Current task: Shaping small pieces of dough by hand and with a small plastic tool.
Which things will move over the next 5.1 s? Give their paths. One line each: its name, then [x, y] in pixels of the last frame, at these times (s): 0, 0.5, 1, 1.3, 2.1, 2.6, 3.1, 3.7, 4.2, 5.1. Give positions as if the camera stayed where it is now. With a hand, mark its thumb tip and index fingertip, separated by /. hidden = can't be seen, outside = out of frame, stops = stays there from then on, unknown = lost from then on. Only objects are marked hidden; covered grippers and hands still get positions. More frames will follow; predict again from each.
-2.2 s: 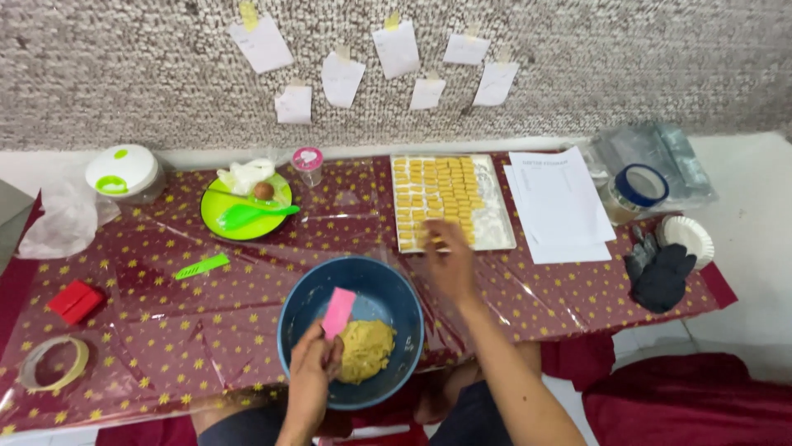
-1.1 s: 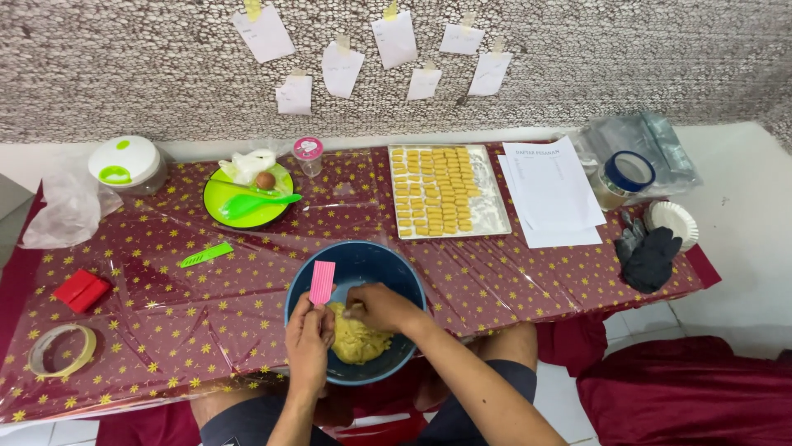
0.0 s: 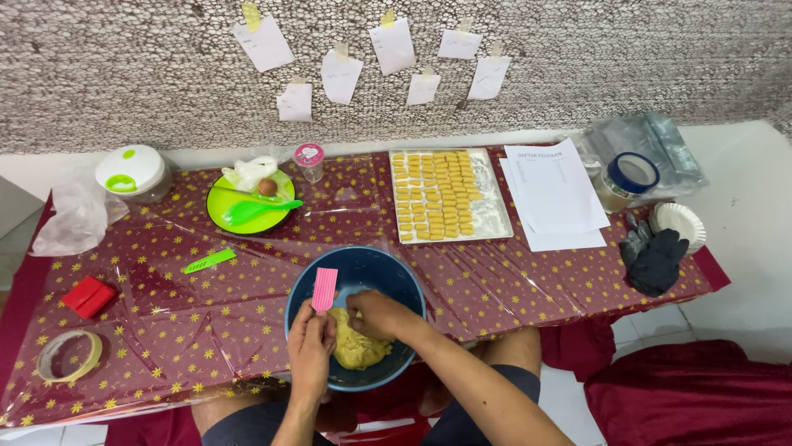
pink ridged plastic dough paddle: [324, 289] [324, 289] [324, 289] [324, 290] [323, 290] [324, 288] [321, 287] [320, 286] [303, 264] [337, 273]
small piece of yellow dough: hidden hidden hidden hidden hidden hidden [369, 298] [358, 301] [333, 320] hidden
left hand: [323, 311]/[331, 315] [324, 313]/[331, 315] [323, 312]/[331, 315] [323, 313]/[330, 316] [321, 313]/[332, 312] [323, 312]/[331, 313] [320, 310]/[329, 308] [318, 303]/[334, 286] [316, 279]/[329, 270] [329, 263]/[309, 268]
right hand: [352, 320]/[354, 320] [356, 329]/[351, 319] [360, 323]/[347, 321] [357, 326]/[350, 322] [361, 319]/[348, 322] [374, 323]/[364, 330] [367, 312]/[358, 303] [349, 304]/[348, 307] [340, 323]/[340, 310] [308, 383]/[272, 309]

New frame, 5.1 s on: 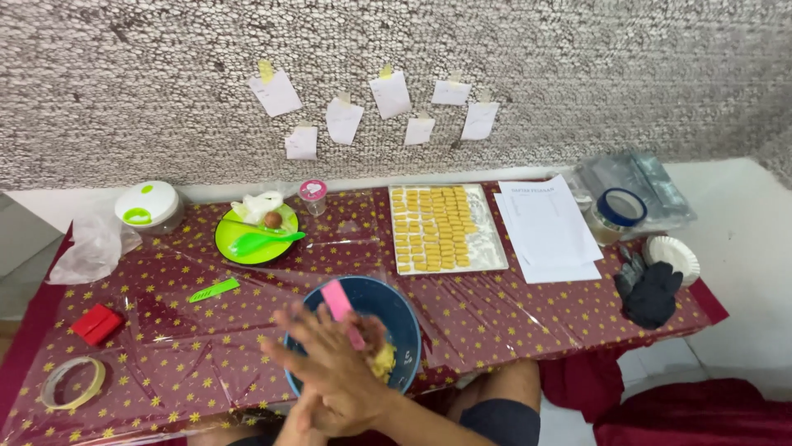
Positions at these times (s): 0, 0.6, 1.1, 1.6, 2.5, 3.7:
pink ridged plastic dough paddle: [338, 301] [346, 307] [354, 309] [313, 299] [315, 288] [334, 271]
left hand: [331, 292]/[312, 295] [302, 380]/[317, 323] [292, 376]/[315, 321] [316, 314]/[340, 306] [337, 313]/[367, 306] [331, 302]/[364, 293]
right hand: [307, 405]/[276, 334] outside/[247, 371] [299, 395]/[271, 325] [290, 430]/[254, 364] [290, 405]/[256, 335] [296, 411]/[266, 339]

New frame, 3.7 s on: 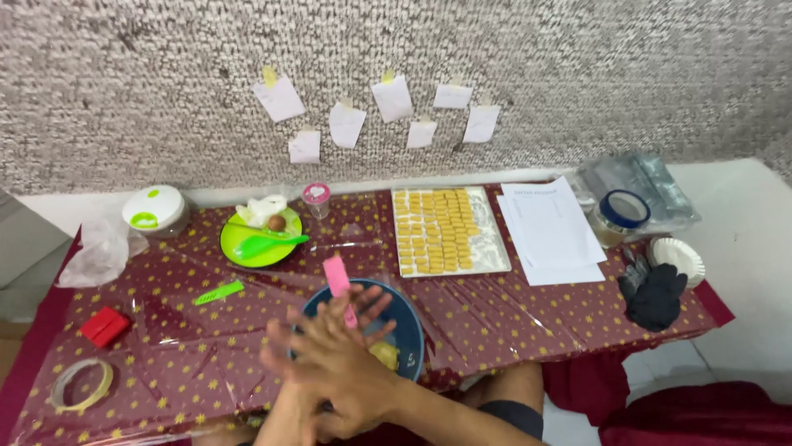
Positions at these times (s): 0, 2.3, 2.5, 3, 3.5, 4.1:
pink ridged plastic dough paddle: [338, 278] [341, 309] [324, 305] [329, 312] [352, 315] [314, 300]
left hand: [335, 308]/[367, 299] [337, 337]/[360, 317] [335, 336]/[362, 319] [334, 336]/[357, 318] [325, 319]/[315, 295] [323, 315]/[341, 299]
right hand: [301, 416]/[271, 345] [306, 404]/[281, 334] [303, 420]/[267, 358] [276, 444]/[245, 383] [308, 403]/[284, 353] [348, 356]/[345, 347]

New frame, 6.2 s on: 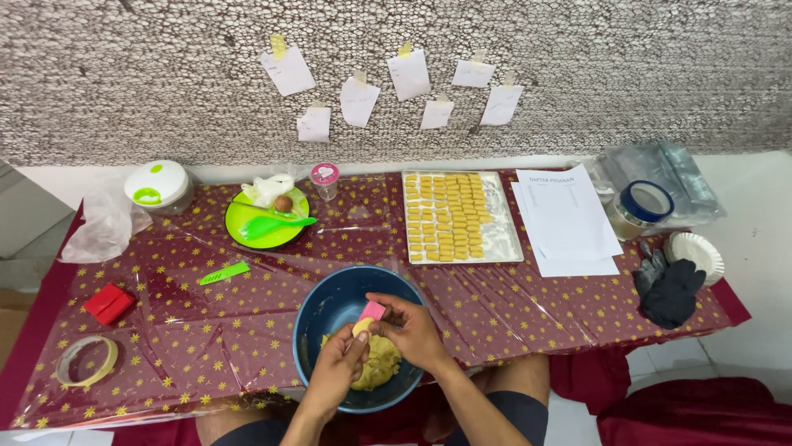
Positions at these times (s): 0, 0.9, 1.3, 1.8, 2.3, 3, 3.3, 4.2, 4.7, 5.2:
left hand: [365, 333]/[375, 333] [364, 328]/[376, 340] [373, 333]/[377, 343] [369, 329]/[369, 348] [369, 330]/[374, 343] [364, 329]/[366, 350] [366, 328]/[367, 349] [354, 322]/[368, 327] [352, 321]/[372, 326] [364, 330]/[373, 341]

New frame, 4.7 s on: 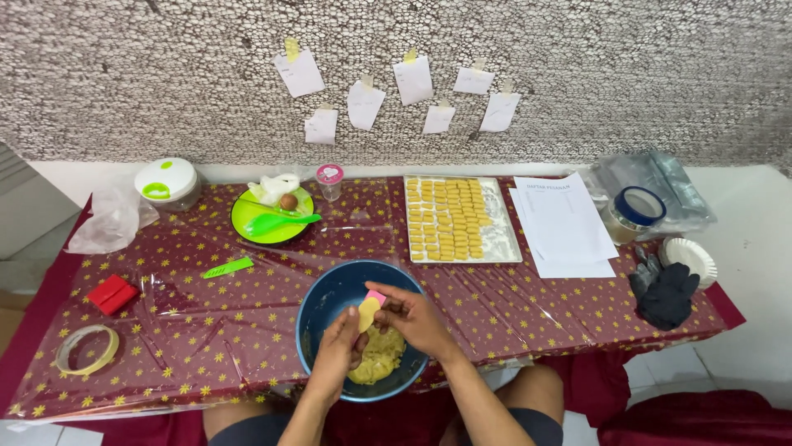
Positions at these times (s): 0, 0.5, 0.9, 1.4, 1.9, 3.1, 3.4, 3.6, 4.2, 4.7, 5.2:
left hand: [356, 308]/[375, 315] [368, 316]/[377, 328] [363, 311]/[373, 321] [374, 320]/[383, 329] [373, 318]/[381, 329] [371, 316]/[379, 333] [371, 316]/[376, 336] [372, 316]/[377, 337] [369, 318]/[368, 340] [356, 312]/[365, 330] [352, 308]/[370, 316]
right hand: [373, 315]/[365, 284] [374, 310]/[365, 288] [371, 314]/[361, 294] [375, 308]/[367, 293] [371, 307]/[364, 299] [373, 302]/[369, 307] [373, 301]/[371, 306] [378, 299]/[372, 302] [376, 298]/[376, 308] [375, 305]/[370, 305] [372, 311]/[366, 290]

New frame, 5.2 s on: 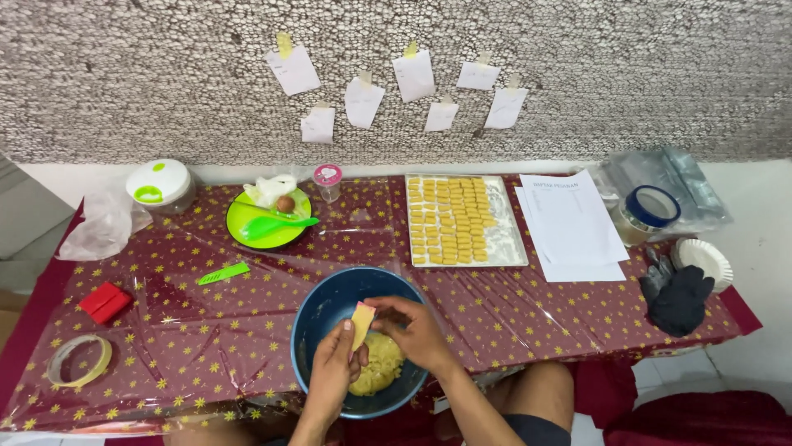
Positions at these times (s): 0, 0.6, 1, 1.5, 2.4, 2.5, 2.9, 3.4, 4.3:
pink ridged plastic dough paddle: [363, 316] [366, 320] [368, 316] [372, 318] [342, 316] [346, 314] [358, 316] [358, 317] [365, 314]
small piece of yellow dough: [361, 323] [365, 327] [367, 325] [370, 324] [342, 320] [346, 319] [358, 322] [358, 323] [364, 319]
left hand: [349, 322]/[368, 329] [355, 323]/[378, 336] [359, 325]/[375, 341] [361, 327]/[372, 348] [328, 320]/[357, 312] [335, 319]/[357, 316] [346, 318]/[368, 325] [347, 321]/[366, 331] [358, 325]/[375, 316]
right hand: [370, 325]/[363, 303] [380, 310]/[369, 308] [376, 315]/[369, 310] [381, 305]/[371, 308] [373, 323]/[365, 323] [372, 317]/[367, 307] [363, 332]/[360, 302] [365, 330]/[362, 300] [368, 323]/[368, 302]

